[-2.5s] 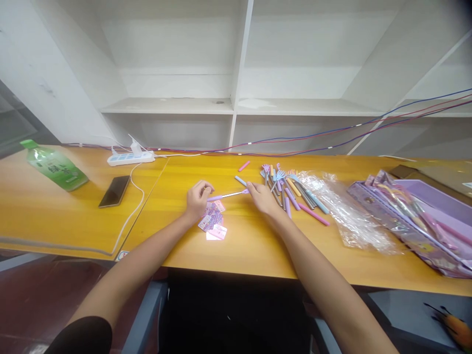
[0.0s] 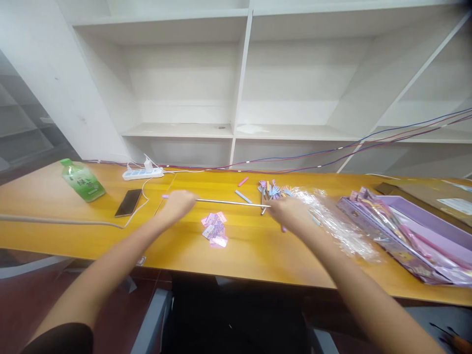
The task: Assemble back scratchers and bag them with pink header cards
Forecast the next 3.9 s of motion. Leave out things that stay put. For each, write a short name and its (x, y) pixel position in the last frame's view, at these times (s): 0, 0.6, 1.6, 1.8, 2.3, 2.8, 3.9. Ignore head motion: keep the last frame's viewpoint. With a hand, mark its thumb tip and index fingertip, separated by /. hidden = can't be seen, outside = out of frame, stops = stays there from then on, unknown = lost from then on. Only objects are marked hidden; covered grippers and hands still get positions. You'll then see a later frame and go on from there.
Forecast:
purple telescopic back scratcher: (227, 203) (248, 224) (227, 222) (226, 220) (231, 219) (246, 226) (231, 234)
left hand: (191, 199)/(190, 206) (174, 215)/(171, 218) (216, 223)/(218, 224) (218, 222)/(216, 223) (195, 216)/(196, 216) (173, 218)/(169, 222) (224, 237)/(217, 235)
right hand: (272, 209)/(274, 214) (325, 229)/(340, 237) (238, 221)/(241, 224) (243, 218)/(247, 220) (278, 217)/(274, 219) (333, 232)/(330, 230) (245, 231)/(249, 239)

